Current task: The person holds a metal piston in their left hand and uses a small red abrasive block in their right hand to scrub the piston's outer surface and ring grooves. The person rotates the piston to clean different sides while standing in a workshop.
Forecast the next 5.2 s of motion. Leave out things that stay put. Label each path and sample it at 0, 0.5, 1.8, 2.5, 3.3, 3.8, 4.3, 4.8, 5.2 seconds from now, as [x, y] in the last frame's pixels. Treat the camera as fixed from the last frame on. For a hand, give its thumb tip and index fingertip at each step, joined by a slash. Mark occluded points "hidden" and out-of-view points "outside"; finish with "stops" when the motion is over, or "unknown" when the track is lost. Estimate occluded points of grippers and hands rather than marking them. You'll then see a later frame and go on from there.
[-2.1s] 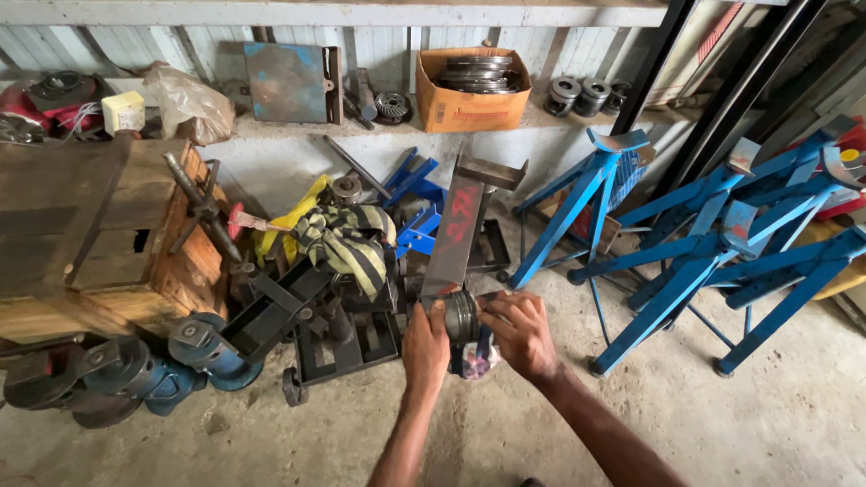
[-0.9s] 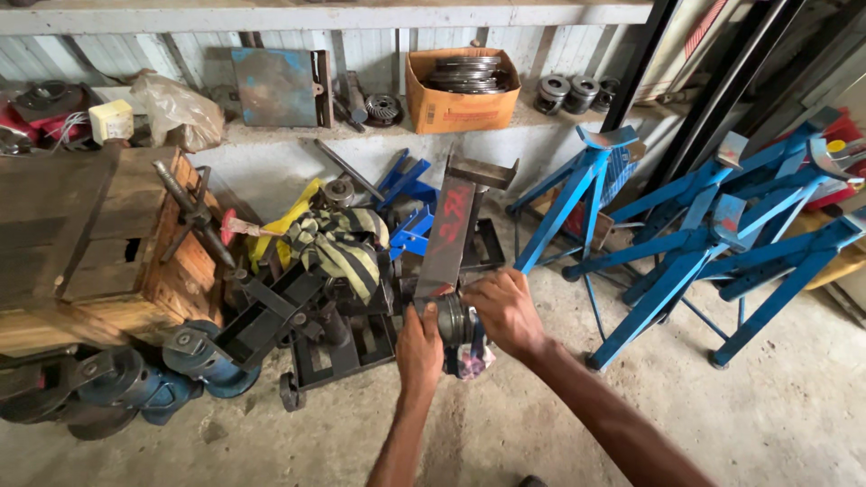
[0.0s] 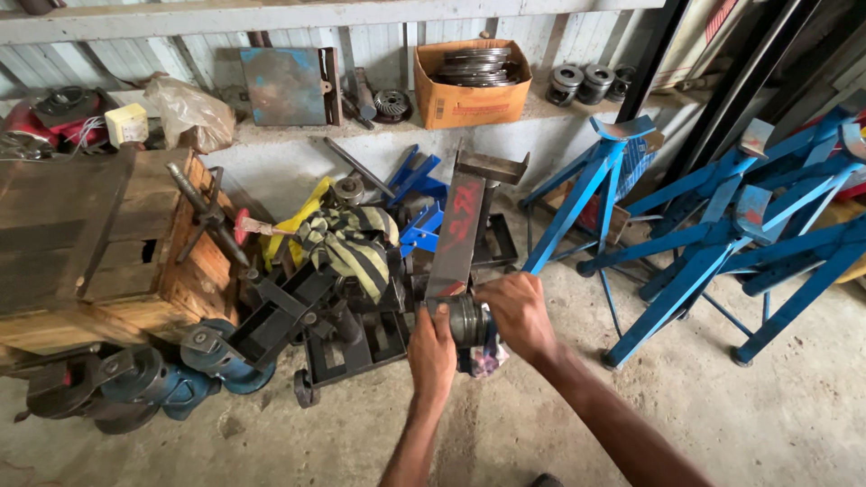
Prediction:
small red abrasive block: [475, 292] [476, 301] [506, 301] [482, 317] [477, 320] [493, 312] [481, 310] [477, 317] [485, 312]
left hand: [442, 308]/[438, 316] [443, 309]/[437, 311] [446, 318]/[447, 323] [453, 324]/[434, 305] [470, 352]/[441, 308] stops
right hand: [490, 303]/[479, 296] [492, 314]/[480, 309] [518, 305]/[519, 294] [482, 326]/[478, 306] [478, 329]/[478, 308] [490, 315]/[496, 300] [484, 316]/[488, 305] [479, 315]/[485, 317] [491, 313]/[495, 297]

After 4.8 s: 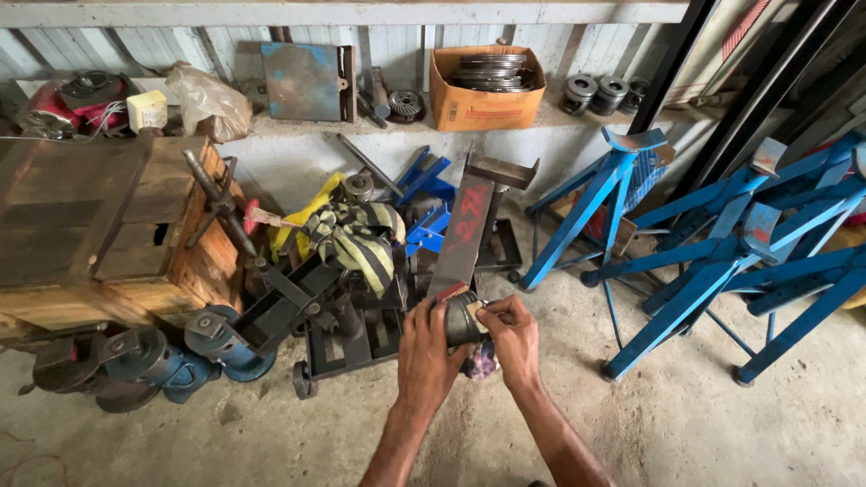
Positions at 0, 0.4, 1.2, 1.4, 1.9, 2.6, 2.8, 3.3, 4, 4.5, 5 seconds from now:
small red abrasive block: [479, 314] [487, 309] [488, 306] [492, 321] [494, 320] [495, 322] [495, 322] [491, 326] [485, 324] [486, 325] [491, 335]
right hand: [481, 312]/[487, 314] [493, 311]/[497, 295] [490, 313]/[490, 300] [481, 327]/[482, 302] [484, 332]/[487, 310] [511, 322]/[496, 303] [502, 315]/[498, 307] [494, 313]/[495, 301] [486, 310]/[491, 313] [487, 314]/[492, 313] [491, 323]/[493, 324]

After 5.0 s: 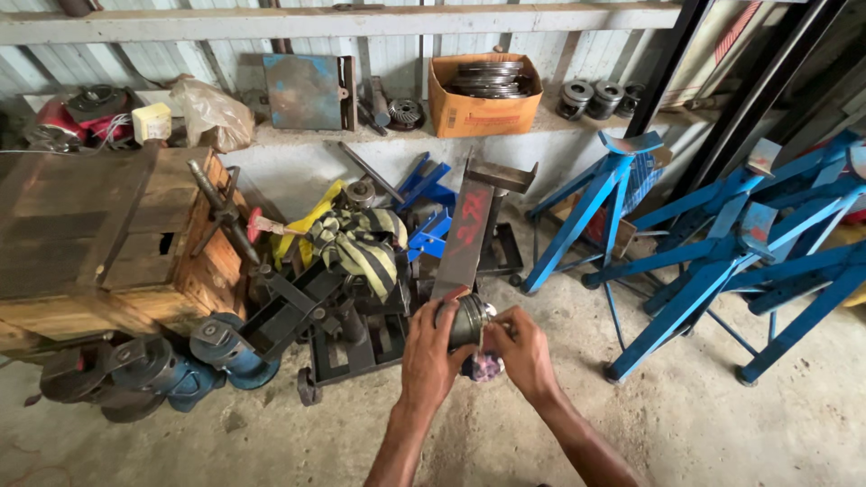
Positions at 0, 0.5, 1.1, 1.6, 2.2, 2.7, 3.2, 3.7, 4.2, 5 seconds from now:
small red abrasive block: [492, 335] [473, 300] [472, 297] [476, 305] [484, 325] [481, 319] [484, 320] [506, 343] [515, 334] [490, 321]
right hand: [493, 324]/[495, 325] [479, 290]/[487, 289] [478, 287]/[483, 288] [479, 290]/[482, 292] [487, 312]/[494, 314] [489, 307]/[496, 308] [488, 307]/[495, 308] [512, 328]/[511, 328] [523, 317]/[520, 314] [493, 306]/[496, 304]

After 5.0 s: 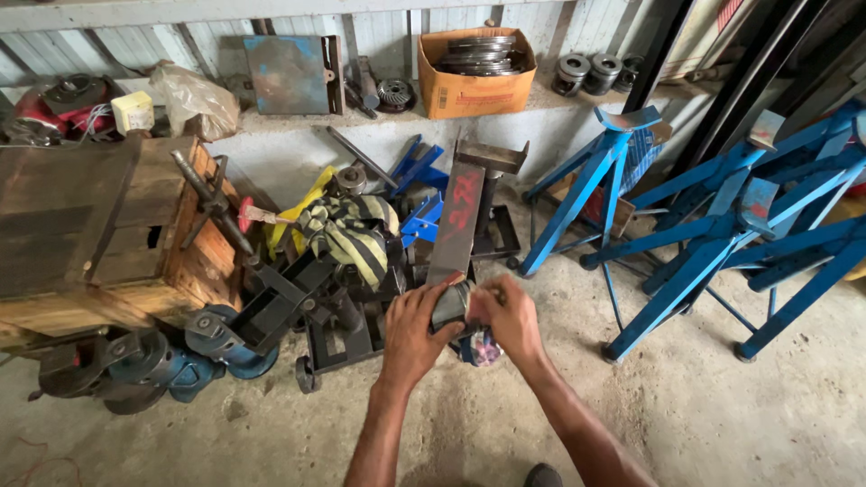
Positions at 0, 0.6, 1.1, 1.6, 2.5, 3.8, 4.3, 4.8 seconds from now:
small red abrasive block: [479, 306] [484, 317] [468, 296] [497, 323] [493, 326] [474, 296] [475, 303] [498, 330]
right hand: [481, 291]/[485, 289] [485, 303]/[492, 302] [471, 283]/[478, 282] [504, 310]/[504, 309] [493, 310]/[490, 310] [479, 282]/[485, 278] [478, 288]/[481, 289] [499, 319]/[499, 316]

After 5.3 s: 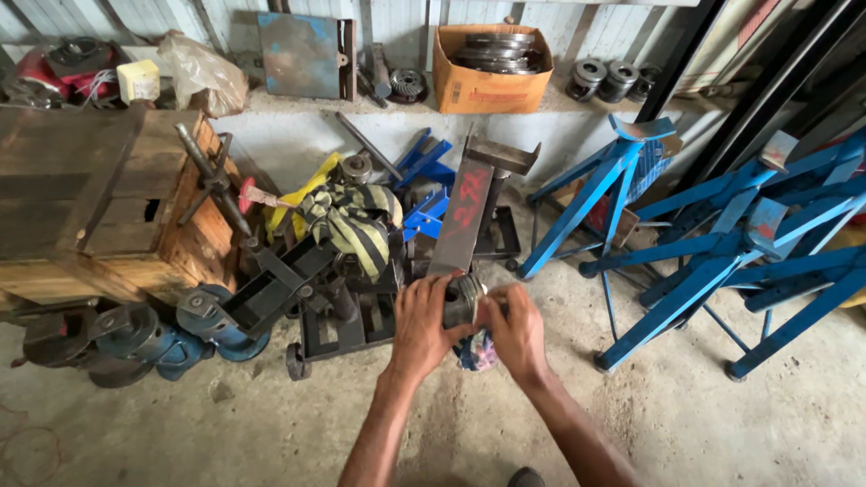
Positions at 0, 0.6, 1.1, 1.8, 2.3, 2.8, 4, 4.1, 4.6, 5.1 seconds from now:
small red abrasive block: [483, 310] [477, 296] [501, 327] [533, 285] [520, 281] [512, 273] [507, 274] [505, 274] [499, 281] [496, 274]
left hand: [477, 331]/[446, 274] [473, 330]/[446, 274] [473, 329]/[444, 275] [458, 277]/[451, 262] [450, 282]/[442, 268] [449, 285]/[438, 269] stops
right hand: [488, 299]/[493, 297] [480, 285]/[485, 282] [506, 314]/[506, 312] [547, 292]/[541, 283] [537, 290]/[518, 275] [527, 284]/[519, 282] [518, 285]/[520, 280] [514, 286]/[516, 284] [510, 290]/[512, 285] [494, 296]/[487, 285]

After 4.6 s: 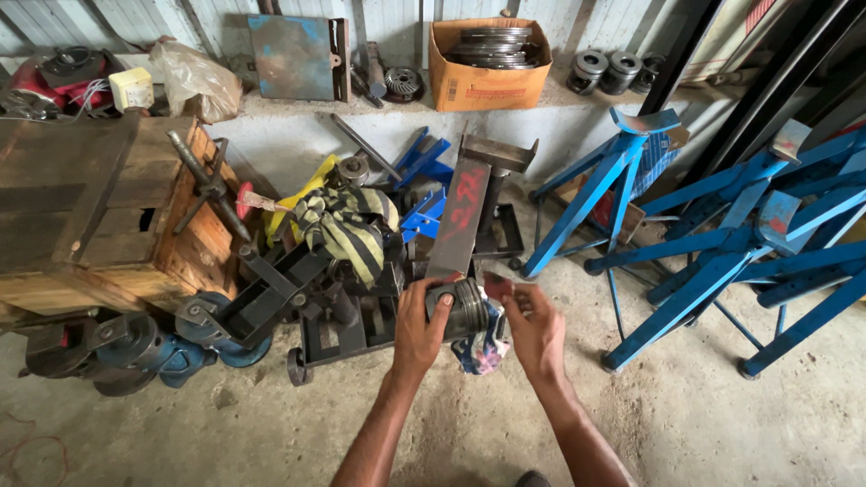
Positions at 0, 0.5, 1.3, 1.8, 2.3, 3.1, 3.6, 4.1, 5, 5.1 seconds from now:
small red abrasive block: [498, 287] [493, 281] [483, 278] [481, 272] [491, 303] [493, 306] [490, 309] [482, 303] [481, 289] [485, 308]
right hand: [510, 297]/[511, 291] [491, 304]/[484, 293] [501, 310]/[480, 294] [501, 308]/[480, 290] [493, 305]/[491, 297] [496, 302]/[489, 294] [495, 304]/[485, 299] [483, 304]/[487, 297] [484, 283]/[489, 286] [487, 301]/[489, 303]

